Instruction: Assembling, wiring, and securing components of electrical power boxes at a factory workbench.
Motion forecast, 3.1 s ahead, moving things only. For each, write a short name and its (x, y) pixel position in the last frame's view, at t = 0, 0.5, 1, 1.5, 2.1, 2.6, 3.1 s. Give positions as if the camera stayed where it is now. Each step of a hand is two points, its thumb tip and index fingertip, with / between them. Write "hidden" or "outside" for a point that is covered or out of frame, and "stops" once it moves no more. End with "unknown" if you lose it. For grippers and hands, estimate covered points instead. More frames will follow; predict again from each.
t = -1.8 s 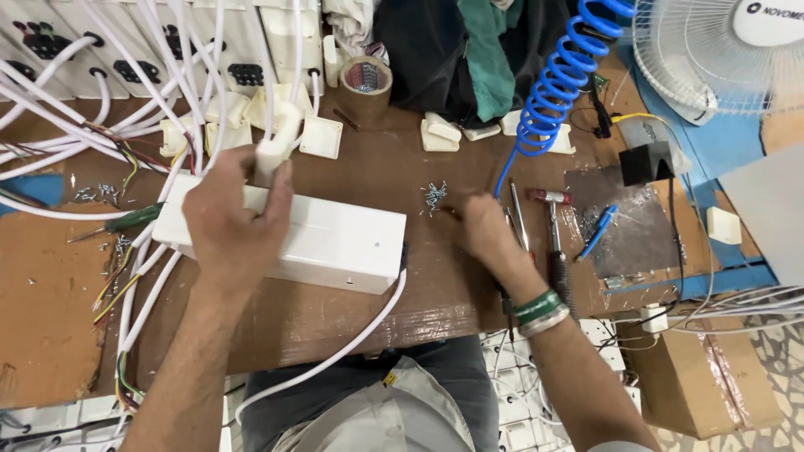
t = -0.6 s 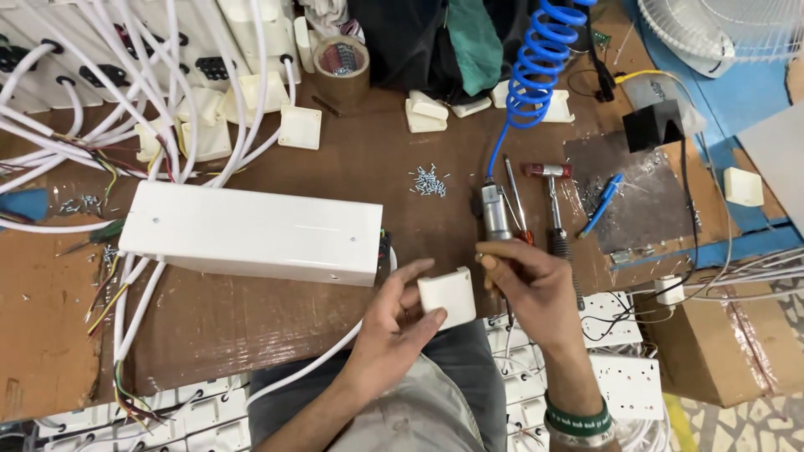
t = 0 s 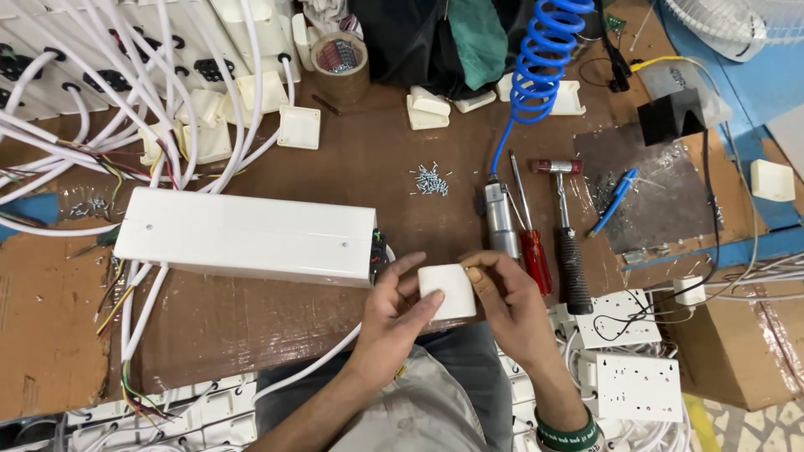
small white square plastic cover: (447, 291) (440, 262) (447, 275) (453, 279) (463, 284) (454, 316) (450, 282)
red-handled screwdriver: (530, 231) (530, 231) (530, 231) (534, 226) (533, 274) (477, 270) (494, 249)
small metal screw: (465, 266) (442, 233) hidden hidden hidden hidden hidden
left hand: (438, 298)/(427, 258) (441, 277)/(428, 241) (455, 303)/(461, 288) (448, 294)/(454, 290) (454, 299)/(459, 297) (452, 308)/(464, 296) (444, 289)/(449, 290)
right hand: (474, 274)/(466, 268) (468, 288)/(465, 280) (471, 294)/(477, 291) (540, 259)/(554, 235) (560, 311)/(524, 278) (465, 314)/(463, 285) (466, 291)/(472, 263)

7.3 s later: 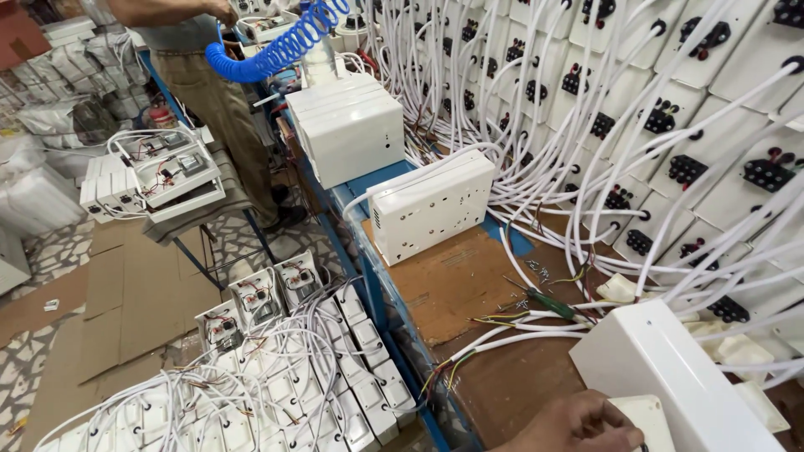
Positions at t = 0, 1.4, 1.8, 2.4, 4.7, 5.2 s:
small white square plastic cover: (643, 423) (656, 442) (657, 444) outside hidden hidden
left hand: (632, 435)/(618, 440) (628, 444)/outside (635, 451)/(639, 450) outside outside (146, 262)/outside

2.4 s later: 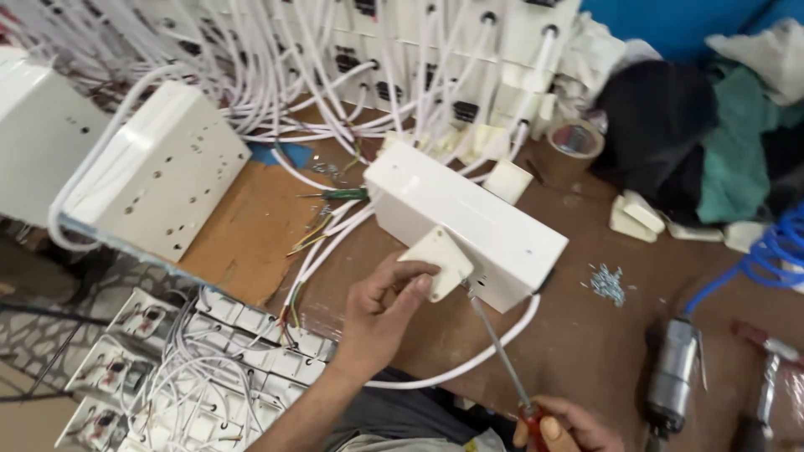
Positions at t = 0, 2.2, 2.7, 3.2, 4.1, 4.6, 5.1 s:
small white square plastic cover: (437, 262) hidden hidden hidden (546, 389) (575, 362) (592, 342)
red-handled screwdriver: (519, 389) hidden hidden hidden (610, 364) (639, 416) outside
small metal screw: (438, 232) hidden hidden hidden (538, 357) (566, 347) (593, 337)
left hand: (426, 284)/(434, 273) outside unknown

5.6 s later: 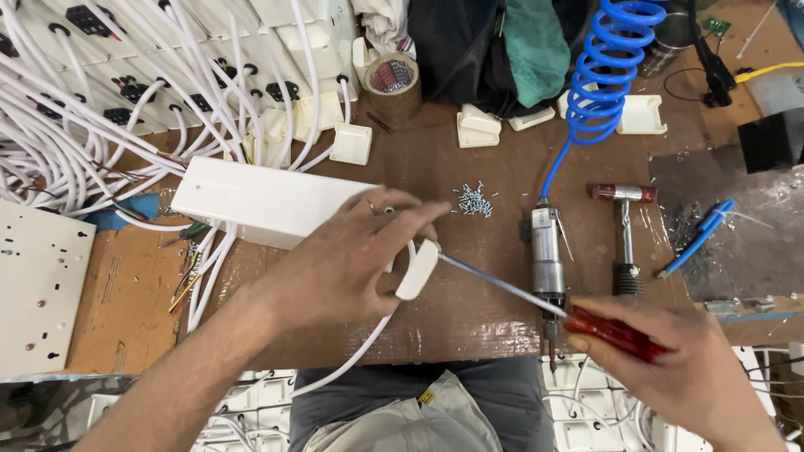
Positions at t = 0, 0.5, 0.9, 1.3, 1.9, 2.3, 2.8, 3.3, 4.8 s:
small white square plastic cover: (418, 269) (398, 227) (388, 232) (388, 226) (390, 236) (389, 239) (388, 238) (390, 240) (417, 249)
red-handled screwdriver: (559, 311) (521, 240) (509, 228) (511, 228) (507, 234) (507, 231) (507, 235) (502, 228) hidden
white metal power box with cable: (281, 205) (281, 200) (275, 205) (273, 201) (267, 207) (268, 209) (265, 207) (267, 210) (311, 213)
left hand: (393, 302)/(444, 201) (380, 258)/(413, 156) (375, 259)/(404, 159) (372, 262)/(390, 162) (368, 257)/(373, 197) (369, 264)/(375, 196) (370, 270)/(378, 193) (371, 266)/(375, 199) (384, 281)/(404, 214)
right hand: (577, 343)/(577, 302) (543, 263)/(540, 227) (529, 248)/(527, 217) (538, 254)/(541, 220) (533, 257)/(536, 231) (533, 238)/(532, 221) (534, 251)/(530, 229) (526, 241)/(527, 211) unknown

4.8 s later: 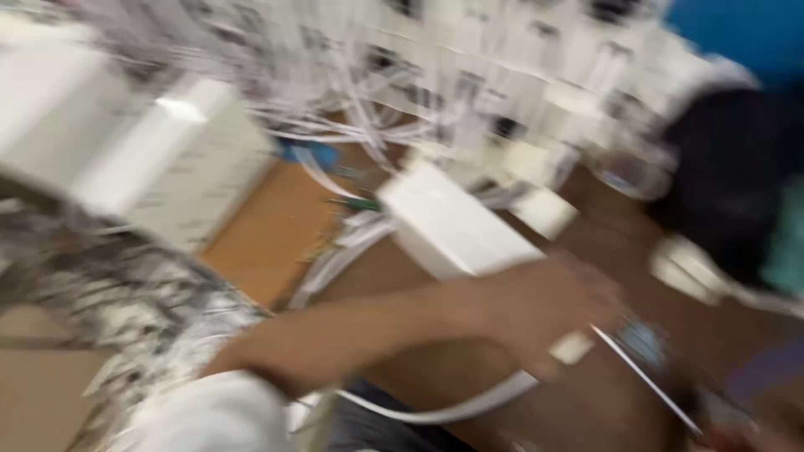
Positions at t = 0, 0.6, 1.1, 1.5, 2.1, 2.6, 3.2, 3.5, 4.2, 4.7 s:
small white square plastic cover: (573, 345) (546, 318) (551, 321) (555, 316) (558, 321) (560, 311) stops
red-handled screwdriver: hidden (675, 401) (683, 404) (689, 392) (669, 416) (716, 446) (710, 440) (649, 374) (615, 318) (605, 320)
white metal power box with cable: (477, 245) (442, 225) (444, 221) (449, 219) (461, 226) (470, 229) stops
left hand: (548, 365)/(615, 320) (543, 339)/(584, 289) (545, 341)/(595, 287) (542, 337)/(589, 291) (537, 344)/(594, 301) (342, 145)/(340, 136) (352, 222)/(350, 218) (473, 355)/(470, 346) (487, 362)/(482, 355) (491, 365)/(486, 361)

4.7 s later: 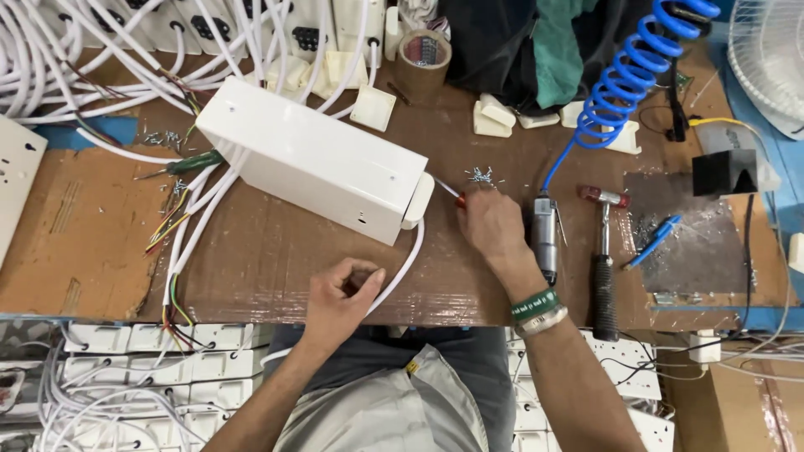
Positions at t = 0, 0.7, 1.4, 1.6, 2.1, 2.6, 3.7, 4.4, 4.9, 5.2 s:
red-handled screwdriver: (457, 197) (454, 258) (458, 275) (473, 277) (471, 292) (469, 296) (487, 337) (484, 336) (486, 342) (498, 335)
small metal screw: hidden hidden hidden hidden hidden hidden (407, 272) (400, 277) (407, 291) (416, 272)
left hand: (379, 273)/(375, 273) (419, 288)/(419, 262) (352, 256)/(359, 256) (376, 290)/(377, 276) (376, 309)/(381, 299) (382, 317)/(391, 306) (395, 280)/(396, 274) (391, 280)/(395, 276) (402, 292)/(405, 278) (406, 309)/(404, 262)
right hand: (462, 207)/(472, 206) (439, 273)/(435, 274) (441, 297)/(439, 292) (455, 290)/(454, 282) (468, 329)/(472, 292) (468, 333)/(471, 299) (500, 366)/(500, 336) (500, 365)/(497, 334) (504, 362)/(492, 337) (517, 359)/(509, 336)

